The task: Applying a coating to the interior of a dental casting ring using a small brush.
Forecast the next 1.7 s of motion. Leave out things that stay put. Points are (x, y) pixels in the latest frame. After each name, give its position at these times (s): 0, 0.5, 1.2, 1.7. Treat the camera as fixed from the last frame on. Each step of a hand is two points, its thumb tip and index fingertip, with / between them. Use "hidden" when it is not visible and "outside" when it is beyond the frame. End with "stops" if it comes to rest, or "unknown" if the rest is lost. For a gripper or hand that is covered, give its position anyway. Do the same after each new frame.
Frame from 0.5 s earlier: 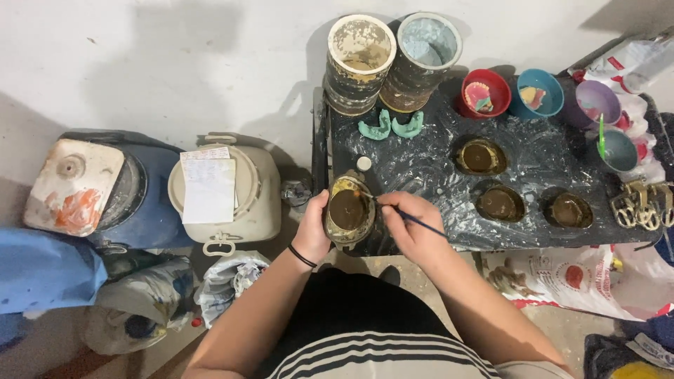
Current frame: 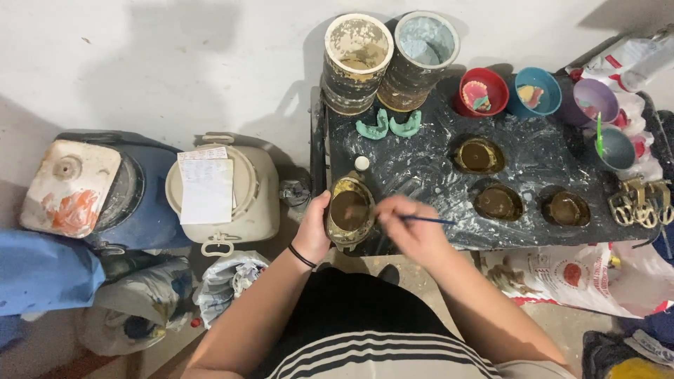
brass dental casting ring: (350, 212) (349, 211) (347, 206) (332, 195)
small blue-handled brush: (413, 218) (409, 220) (402, 217) (393, 169)
left hand: (332, 190)/(357, 191) (333, 188)/(357, 190) (328, 186)/(353, 187) (312, 180)/(332, 178)
right hand: (381, 216)/(373, 216) (381, 225)/(378, 228) (372, 222)/(367, 223) (379, 169)/(379, 165)

